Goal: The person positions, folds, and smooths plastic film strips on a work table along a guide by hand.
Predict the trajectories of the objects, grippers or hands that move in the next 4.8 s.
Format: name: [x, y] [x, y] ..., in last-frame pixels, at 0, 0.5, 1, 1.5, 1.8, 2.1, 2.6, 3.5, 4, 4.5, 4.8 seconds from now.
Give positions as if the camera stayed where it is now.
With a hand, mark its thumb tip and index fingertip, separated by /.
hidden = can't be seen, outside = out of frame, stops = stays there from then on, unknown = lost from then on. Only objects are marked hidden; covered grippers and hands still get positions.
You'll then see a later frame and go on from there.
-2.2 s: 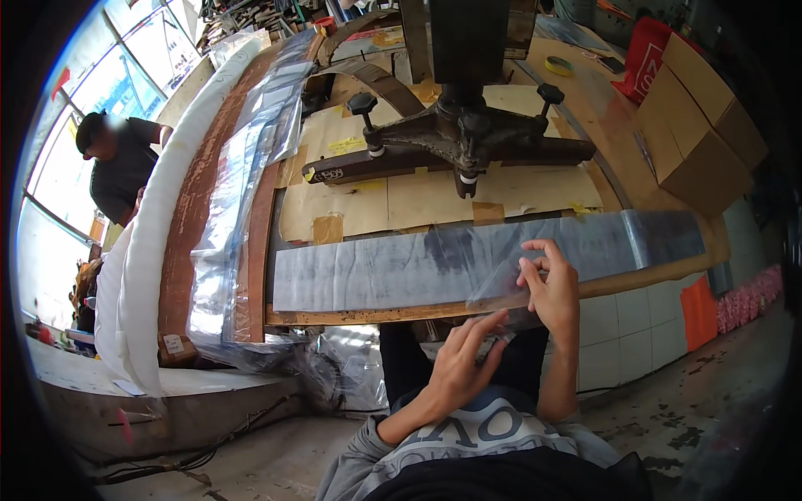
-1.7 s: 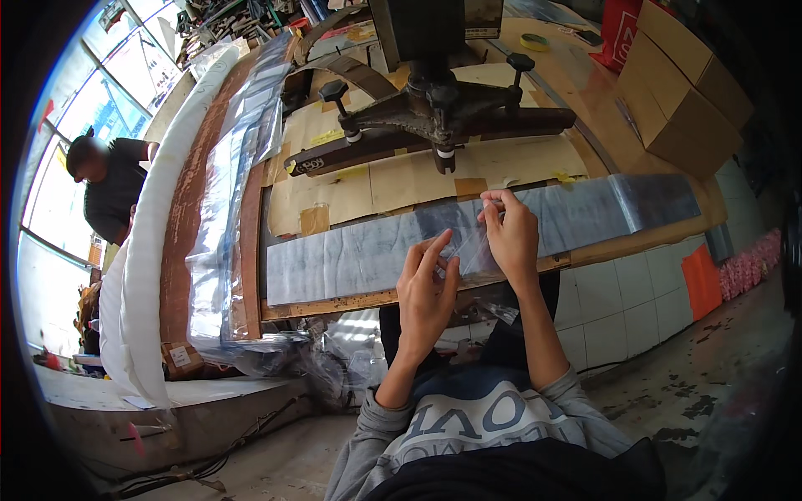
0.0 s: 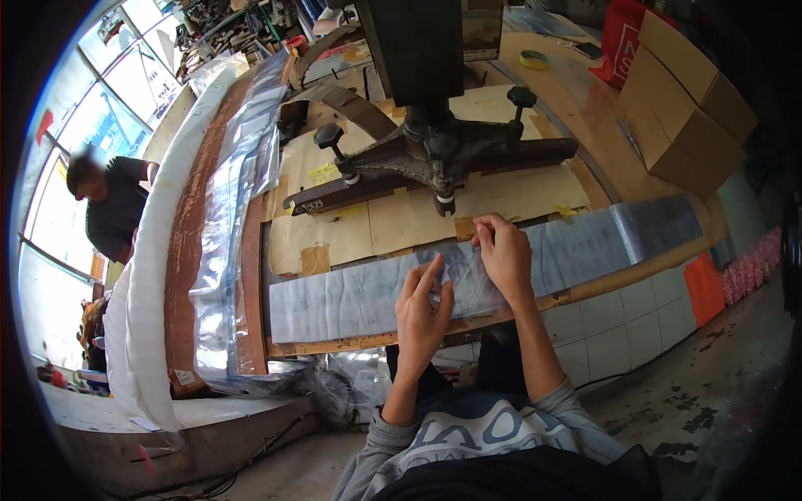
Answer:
left hand: [447, 281]/[439, 252] [445, 289]/[446, 272] [447, 288]/[452, 275] [445, 286]/[449, 274] [448, 288]/[450, 275] [447, 288]/[452, 278] [448, 290]/[452, 282] stops
right hand: [479, 219]/[477, 220] [478, 233]/[481, 226] [480, 236]/[481, 227] stops

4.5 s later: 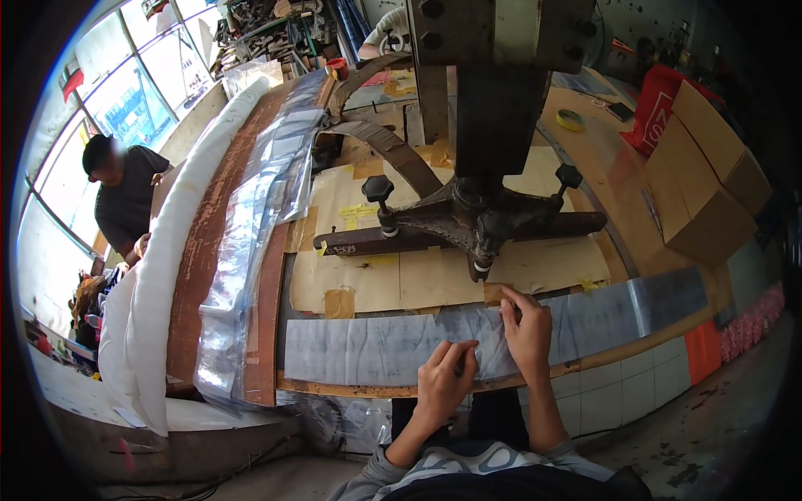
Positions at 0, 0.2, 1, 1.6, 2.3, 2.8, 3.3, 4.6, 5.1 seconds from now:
small clear plastic film sheet: [485, 339] [485, 342] [485, 334] [515, 366] [514, 365] [519, 356] [522, 356] [508, 350] [486, 348]
left hand: [471, 351]/[475, 344] [470, 353]/[474, 346] [465, 338]/[439, 301] [473, 363]/[472, 316] [453, 352]/[462, 350] [473, 365]/[451, 337] [477, 367]/[463, 341] [488, 408]/[493, 377] [472, 374]/[468, 337]
right hand: [503, 302]/[504, 290] [504, 303]/[504, 291] [504, 292]/[500, 281] [531, 376]/[538, 337] [551, 350]/[547, 350] [569, 342]/[559, 344] [566, 341]/[560, 346] [524, 283]/[529, 283] [488, 320]/[496, 297]

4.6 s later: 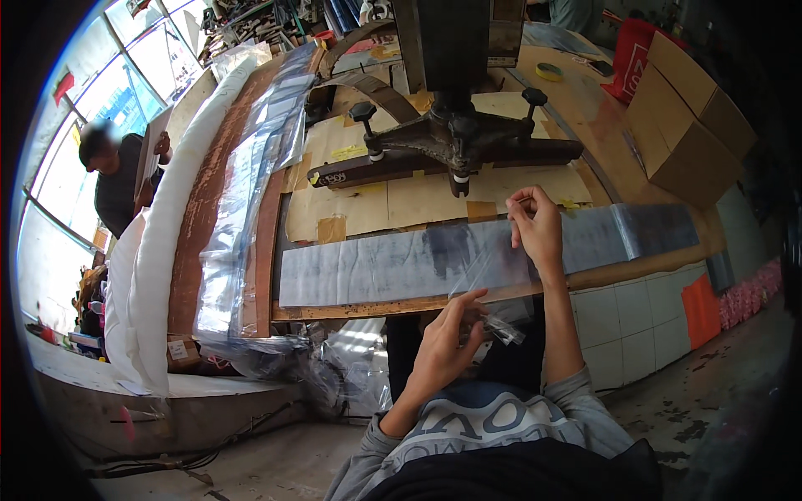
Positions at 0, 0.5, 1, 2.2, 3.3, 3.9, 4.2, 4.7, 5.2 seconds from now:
small clear plastic film sheet: [495, 266] [474, 265] [464, 258] [469, 243] [478, 254] [472, 266] stops
left hand: [480, 325]/[482, 288] [462, 292]/[454, 253] [445, 242]/[438, 222] [449, 226]/[438, 206] [459, 242]/[447, 216] [454, 270]/[448, 248] [451, 274]/[449, 255] stops
right hand: [506, 204]/[511, 205] [473, 236]/[480, 217] [450, 227]/[465, 200] [459, 202]/[465, 181] [471, 214]/[477, 188] [481, 268]/[488, 243] [490, 267]/[490, 247] stops

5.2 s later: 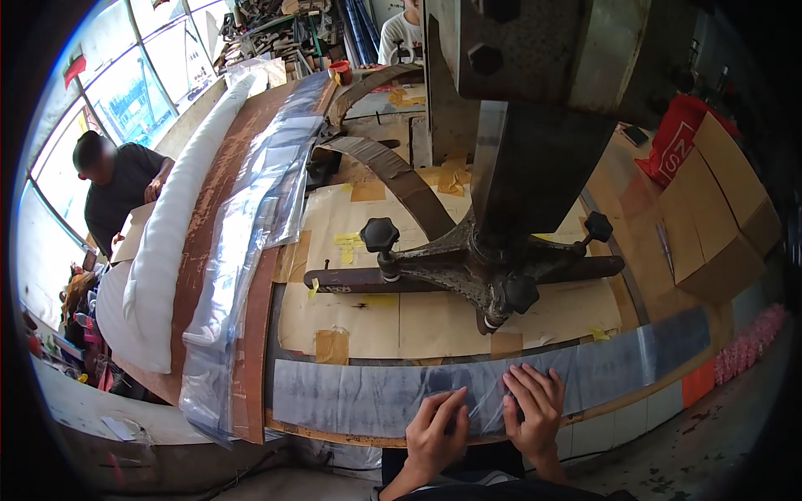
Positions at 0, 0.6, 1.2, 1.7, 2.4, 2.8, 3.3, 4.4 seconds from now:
small clear plastic film sheet: [486, 400] [486, 394] [488, 403] [525, 424] [529, 418] [521, 428] [493, 390] [495, 383]
left hand: [461, 407]/[465, 391] [465, 392]/[459, 361] [459, 395]/[437, 351] [496, 435]/[478, 371] [472, 398]/[480, 391] [465, 402]/[466, 395] [466, 373]/[457, 342] [492, 392]/[469, 350]
right hand: [507, 399]/[508, 379] [513, 387]/[517, 366] [514, 455]/[502, 432] [565, 411]/[575, 373] [569, 395]/[580, 376] [571, 397]/[581, 375] [522, 344]/[523, 341] [498, 333]/[502, 323]

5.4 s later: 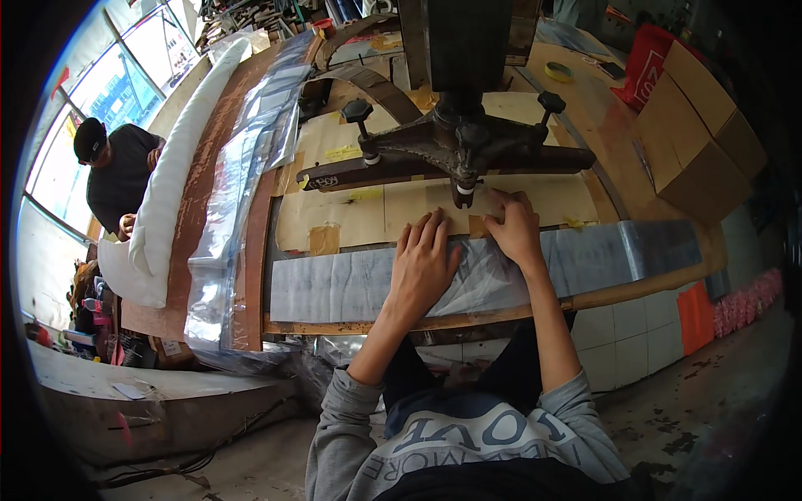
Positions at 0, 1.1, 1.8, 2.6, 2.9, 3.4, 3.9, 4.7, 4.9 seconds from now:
left hand: [455, 248]/[444, 219] [459, 251]/[444, 228] [456, 254]/[438, 229] [455, 250]/[437, 225] [452, 244]/[436, 219] [452, 242]/[437, 220] [447, 237]/[436, 221] [442, 224]/[432, 208] [441, 245]/[428, 231]
right hand: [485, 217]/[491, 191] [486, 217]/[491, 192] [487, 217]/[494, 190] [487, 213]/[486, 193] [483, 215]/[488, 202] [476, 274]/[490, 250] [489, 258]/[489, 246] [497, 239]/[494, 223] [497, 247]/[493, 231]

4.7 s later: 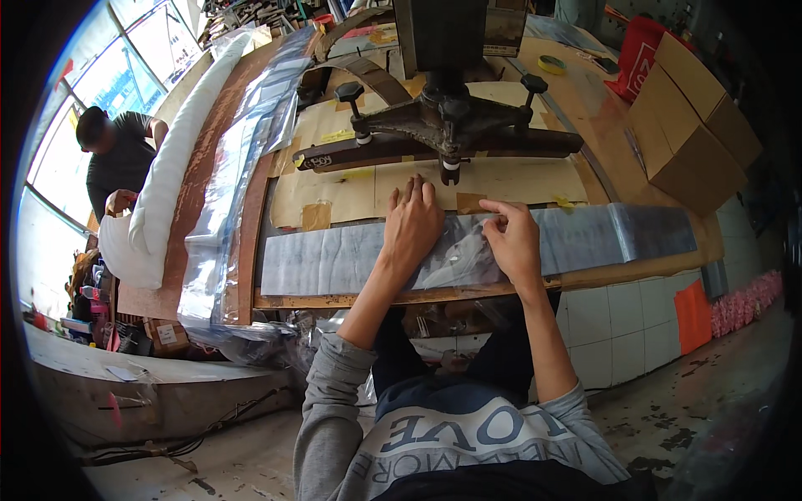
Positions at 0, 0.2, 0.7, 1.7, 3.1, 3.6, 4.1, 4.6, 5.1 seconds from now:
left hand: [433, 203]/[424, 188] [431, 222]/[418, 208] [447, 285]/[433, 266] [441, 267]/[435, 251] [432, 268]/[434, 255] [437, 255]/[429, 234] [430, 226]/[423, 208] [421, 205]/[424, 182] [419, 201]/[423, 180]

